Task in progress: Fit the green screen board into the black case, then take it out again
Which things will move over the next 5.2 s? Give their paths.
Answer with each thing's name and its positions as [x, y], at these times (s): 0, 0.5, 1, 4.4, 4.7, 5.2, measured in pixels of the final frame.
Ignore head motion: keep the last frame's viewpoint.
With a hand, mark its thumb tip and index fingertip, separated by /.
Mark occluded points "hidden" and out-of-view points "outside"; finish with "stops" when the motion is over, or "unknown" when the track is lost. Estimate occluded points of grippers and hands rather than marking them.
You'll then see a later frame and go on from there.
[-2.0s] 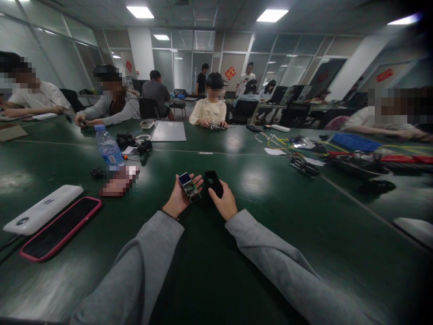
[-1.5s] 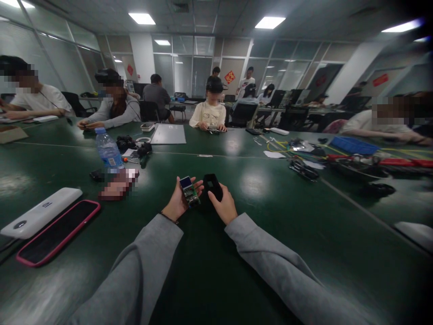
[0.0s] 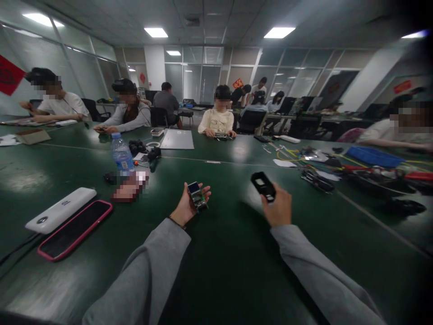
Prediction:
green circuit board with small screen: [197, 196] [197, 195] [198, 195] [300, 191] [208, 190] [205, 197]
black plastic case: [263, 186] [304, 201] [374, 226] [299, 195] [207, 193] [206, 200]
left hand: [188, 182]/[202, 184] [188, 183]/[202, 184] [187, 182]/[202, 184] [196, 183]/[203, 183] stops

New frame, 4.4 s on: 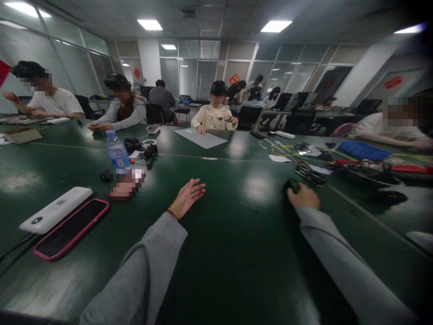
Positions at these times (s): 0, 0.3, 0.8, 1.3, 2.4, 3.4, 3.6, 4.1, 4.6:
green circuit board with small screen: [294, 186] [205, 187] [202, 193] [211, 187] [203, 191] hidden hidden [204, 198] [204, 196]
black plastic case: [293, 190] [204, 190] [202, 196] [213, 191] [203, 192] [210, 192] [204, 196] stops
left hand: [193, 181]/[200, 180] [194, 182]/[195, 179] [192, 182]/[194, 179] [200, 185]/[197, 181] [199, 185]/[198, 179] [204, 185]/[211, 185] [195, 183]/[207, 186] [191, 181]/[206, 186] [188, 180]/[206, 186]
right hand: [276, 186]/[285, 181] [207, 194]/[207, 182] [205, 205]/[210, 194] [215, 197]/[220, 186] [207, 199]/[210, 189] [210, 201]/[214, 183] [203, 207]/[206, 186] [203, 204]/[206, 187] [204, 204]/[209, 187]

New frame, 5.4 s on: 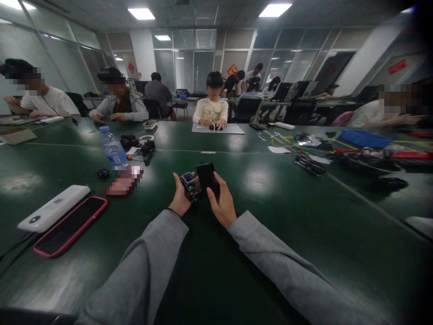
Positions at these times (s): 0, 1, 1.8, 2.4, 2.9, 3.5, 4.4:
right hand: [210, 191]/[215, 174] [217, 185]/[218, 173] [212, 188]/[215, 177] [217, 189]/[216, 175] [218, 184]/[215, 177] [216, 185]/[215, 175] [219, 185]/[216, 178]

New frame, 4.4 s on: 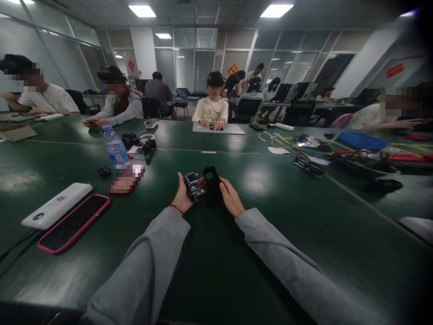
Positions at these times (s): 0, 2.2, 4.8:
green circuit board with small screen: [194, 186] [203, 177] hidden
black plastic case: [212, 184] [337, 197] hidden
right hand: [221, 184]/[217, 177] [200, 185]/[207, 171] unknown

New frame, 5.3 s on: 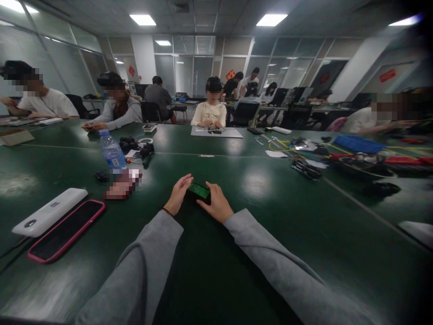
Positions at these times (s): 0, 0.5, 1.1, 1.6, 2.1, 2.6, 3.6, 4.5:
green circuit board with small screen: [200, 190] [204, 185] [199, 183] [202, 186] [200, 186] [197, 187] [197, 187] [192, 185]
black plastic case: [200, 193] [204, 187] [199, 184] [202, 187] [198, 188] [196, 189] [197, 189] [205, 182]
left hand: [191, 181]/[192, 175] [195, 183]/[193, 176] [202, 189]/[196, 176] [204, 192]/[194, 172] [197, 180]/[208, 181] [184, 176]/[202, 180] [185, 175]/[201, 180] [182, 174]/[198, 178]
right hand: [199, 201]/[203, 184] [206, 194]/[209, 183] [208, 189]/[207, 184] [207, 190]/[209, 185] [202, 198]/[204, 188] [196, 200]/[203, 185] [197, 201]/[201, 187] [216, 183]/[210, 175]

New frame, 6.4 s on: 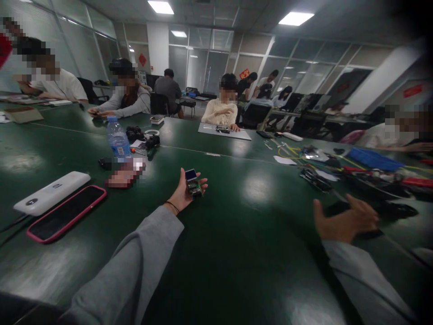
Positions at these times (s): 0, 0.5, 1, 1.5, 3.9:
green circuit board with small screen: [193, 182] [190, 180] [199, 175] [213, 179] hidden
left hand: [183, 170]/[200, 174] [183, 170]/[199, 173] [184, 169]/[198, 171] [198, 174]/[206, 173] [198, 175]/[203, 175]
right hand: [317, 202]/[352, 196] [186, 203]/[186, 185] [210, 185]/[203, 174] [210, 184]/[216, 176] unknown

